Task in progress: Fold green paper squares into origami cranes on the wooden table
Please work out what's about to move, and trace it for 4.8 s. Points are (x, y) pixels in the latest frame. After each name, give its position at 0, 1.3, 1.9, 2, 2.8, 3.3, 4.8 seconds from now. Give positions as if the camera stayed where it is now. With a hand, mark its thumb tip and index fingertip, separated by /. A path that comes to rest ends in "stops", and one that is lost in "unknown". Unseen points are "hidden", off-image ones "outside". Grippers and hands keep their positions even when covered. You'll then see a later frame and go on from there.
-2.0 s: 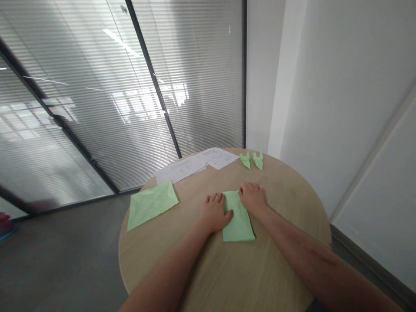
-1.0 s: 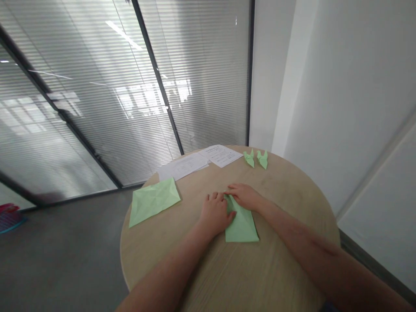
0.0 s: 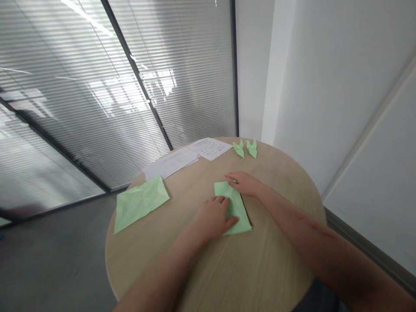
green paper being folded: (233, 208) (235, 207) (232, 203) (231, 199) (215, 210) (215, 204) (207, 210)
left hand: (237, 219)/(231, 203) (242, 235)/(235, 246) (212, 193)/(207, 190) (210, 190)/(206, 185) (213, 190)/(217, 188) (210, 186)/(213, 189) (205, 192)/(204, 197)
right hand: (228, 183)/(224, 177) (231, 194)/(229, 179) (228, 186)/(230, 186) (227, 182)/(228, 183) (219, 189)/(217, 183) (221, 184)/(220, 181) (229, 194)/(220, 194)

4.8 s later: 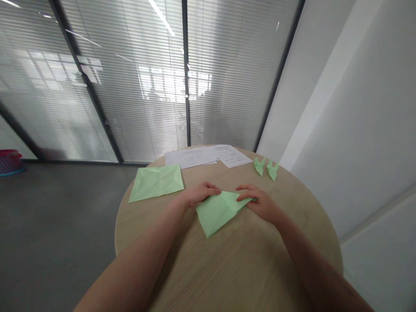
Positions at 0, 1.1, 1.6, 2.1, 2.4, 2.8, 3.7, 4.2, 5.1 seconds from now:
green paper being folded: (220, 211) (233, 232) (234, 233) (224, 227) (230, 215) (227, 207) (231, 209) (228, 211) (230, 216)
left hand: (224, 193)/(220, 197) (232, 186)/(231, 188) (229, 189)/(230, 187) (234, 186)/(232, 186) (223, 179)/(230, 173) (231, 185)/(230, 191) (234, 182)/(232, 190) (233, 184)/(230, 196) (234, 185)/(228, 167)
right hand: (245, 203)/(236, 200) (229, 209)/(228, 214) (234, 203)/(234, 215) (227, 203)/(226, 206) (235, 191)/(234, 199) (236, 190)/(236, 196) (252, 182)/(245, 182) (249, 184)/(248, 183) (248, 184)/(248, 177)

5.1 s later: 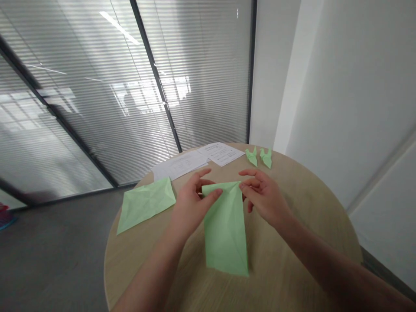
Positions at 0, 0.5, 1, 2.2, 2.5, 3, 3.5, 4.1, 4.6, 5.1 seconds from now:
green paper being folded: (226, 227) (219, 224) (239, 244) (241, 218) (249, 222) (245, 217) stops
left hand: (222, 190)/(212, 171) (216, 206)/(221, 202) (233, 248)/(242, 234) (230, 248)/(242, 242) (227, 254)/(239, 248) (220, 269)/(241, 263) (221, 275)/(240, 264) (222, 271)/(240, 261) (224, 280)/(237, 266) (224, 280)/(236, 272)
right hand: (238, 185)/(237, 176) (241, 193)/(237, 183) (252, 216)/(246, 205) (257, 241)/(266, 246) (252, 252)/(264, 256) (249, 246)/(244, 253) (245, 245)/(253, 250) (243, 241)/(248, 248) stops

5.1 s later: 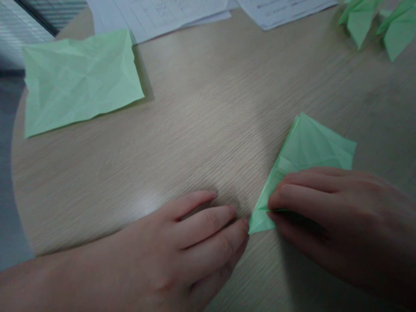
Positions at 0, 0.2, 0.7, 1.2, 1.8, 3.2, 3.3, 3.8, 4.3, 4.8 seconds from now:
green paper being folded: (301, 165) (300, 163) (300, 163) (300, 163) (303, 160) (298, 174) (298, 174) (296, 170) (293, 167) (299, 162)
left hand: (222, 274)/(245, 251) (217, 288)/(246, 264) (218, 285)/(250, 259) (217, 297)/(241, 267) (226, 284)/(253, 260) (225, 274)/(249, 256) (224, 272)/(248, 255) (228, 278)/(258, 263) outside/(250, 305) (244, 275)/(275, 242)
right hand: (276, 210)/(285, 217) (275, 209)/(285, 216) (276, 209)/(284, 214) (276, 207)/(282, 214) (281, 202)/(264, 188) (290, 175)/(267, 156) (288, 176)/(267, 155) (282, 179)/(276, 177) (289, 182)/(279, 183) (281, 183)/(272, 179)

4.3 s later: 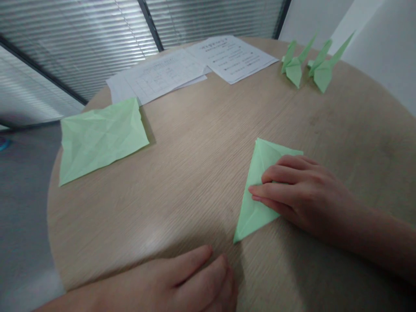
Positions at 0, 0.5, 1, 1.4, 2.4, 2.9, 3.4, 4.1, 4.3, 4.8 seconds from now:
green paper being folded: (263, 182) (265, 178) (269, 181) (274, 175) (271, 184) (265, 180) (273, 178) (284, 162) (270, 184) (270, 191)
left hand: (216, 311)/(243, 302) (236, 275)/(257, 244) (265, 291)/(267, 232) (277, 272)/(278, 219) (237, 286)/(248, 257) (208, 249)/(214, 235) (265, 229)/(264, 206) (251, 171)/(251, 159) (239, 183)/(240, 150) (241, 199)/(262, 179)
right hand: (259, 194)/(257, 195) (257, 195)/(253, 193) (284, 190)/(273, 161) (307, 198)/(288, 193) (309, 203)/(290, 204) (311, 207)/(290, 207) (331, 185)/(307, 176) (350, 163)/(300, 136) (283, 171)/(277, 152) (294, 181)/(293, 179)

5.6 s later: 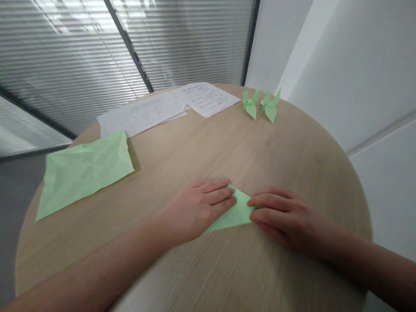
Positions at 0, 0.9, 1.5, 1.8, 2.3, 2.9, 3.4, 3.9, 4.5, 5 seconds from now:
left hand: (224, 211)/(243, 205) (218, 205)/(244, 201) (230, 205)/(235, 202) (231, 205)/(235, 202) (231, 207)/(234, 202) (224, 219)/(235, 202) (222, 217)/(233, 200) (219, 215)/(232, 198) stops
right hand: (260, 219)/(255, 222) (270, 202)/(259, 205) (275, 208)/(263, 209) (293, 217)/(282, 223) (249, 201)/(241, 198) (263, 207)/(247, 199) (254, 202)/(237, 193) (254, 202)/(234, 193) (283, 220)/(282, 225) (250, 198)/(251, 199)

